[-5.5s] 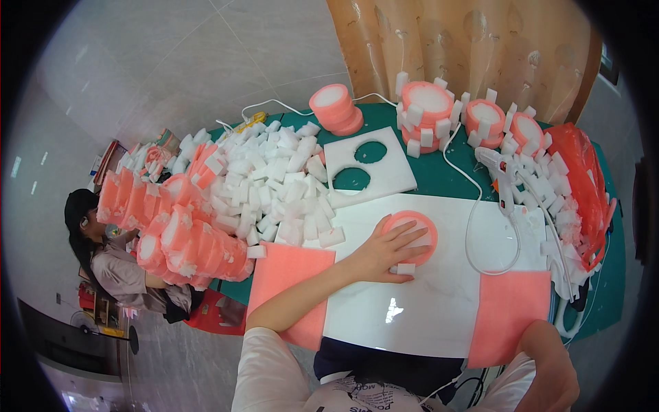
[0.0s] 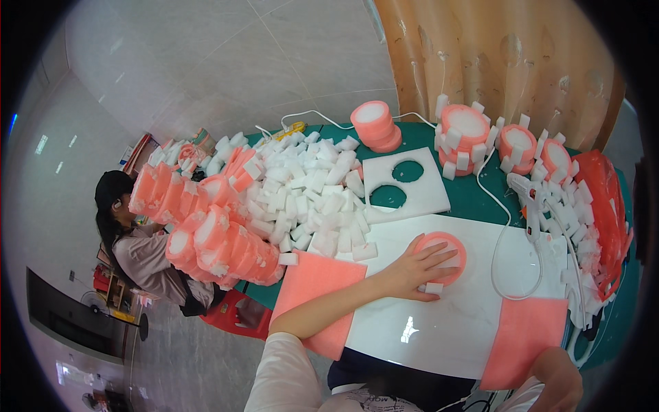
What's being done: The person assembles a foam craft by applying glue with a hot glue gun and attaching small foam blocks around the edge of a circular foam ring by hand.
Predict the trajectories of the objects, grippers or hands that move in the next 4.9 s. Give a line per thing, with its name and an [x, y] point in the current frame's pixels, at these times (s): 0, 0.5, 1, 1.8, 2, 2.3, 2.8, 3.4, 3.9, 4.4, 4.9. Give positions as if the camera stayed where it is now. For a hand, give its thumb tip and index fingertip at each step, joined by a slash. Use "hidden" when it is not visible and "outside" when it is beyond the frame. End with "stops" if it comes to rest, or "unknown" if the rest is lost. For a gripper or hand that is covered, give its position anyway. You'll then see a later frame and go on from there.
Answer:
white foam blocks: hidden hidden hidden hidden hidden [353, 182] [304, 151] [367, 180] [407, 196] [400, 229] [400, 229]

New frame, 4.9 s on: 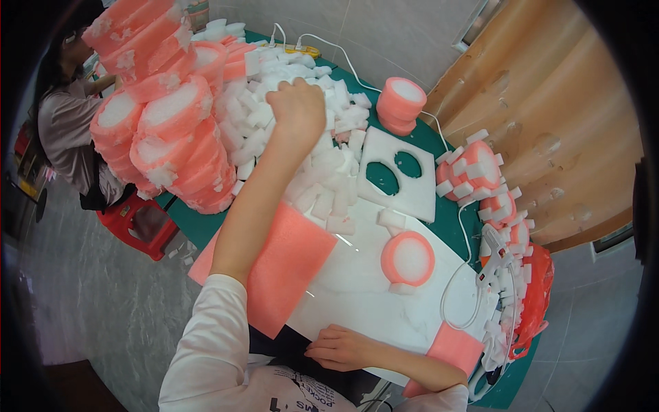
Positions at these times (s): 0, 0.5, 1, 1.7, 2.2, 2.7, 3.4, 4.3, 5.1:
white foam block: hidden hidden hidden [346, 52] [332, 35] [343, 47] [411, 132] [367, 271] [367, 271]
white foam block: hidden hidden hidden [325, 71] [320, 60] [326, 73] hidden [388, 231] [388, 231]
left hand: [317, 109]/[309, 98] [281, 110]/[278, 101] [284, 111]/[282, 104] [340, 44]/[347, 31] [315, 26]/[332, 27] [334, 36]/[334, 30] [432, 145]/[426, 144] [404, 230]/[404, 216] [273, 127]/[274, 127]

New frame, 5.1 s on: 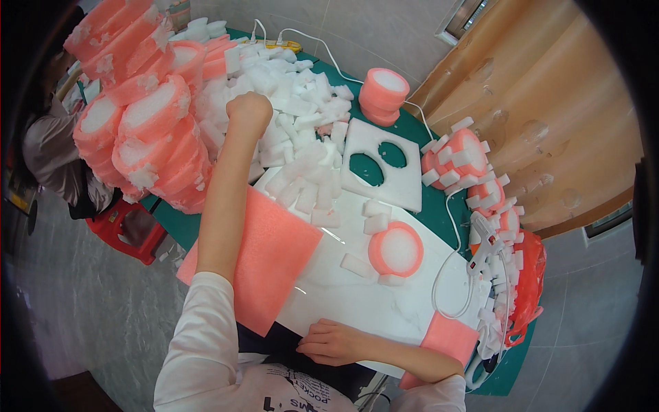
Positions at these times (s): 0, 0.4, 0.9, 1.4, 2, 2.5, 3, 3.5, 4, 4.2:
white foam block: hidden hidden hidden hidden hidden hidden [290, 84] [356, 118] [372, 194] [372, 194]
left hand: [254, 124]/[256, 123] [258, 111]/[265, 105] [281, 113]/[286, 98] [281, 116]/[291, 112] [275, 93]/[267, 83] [276, 115]/[269, 107] [287, 82]/[277, 94] [356, 112]/[348, 115] [363, 122]/[381, 115] [378, 140]/[386, 123]

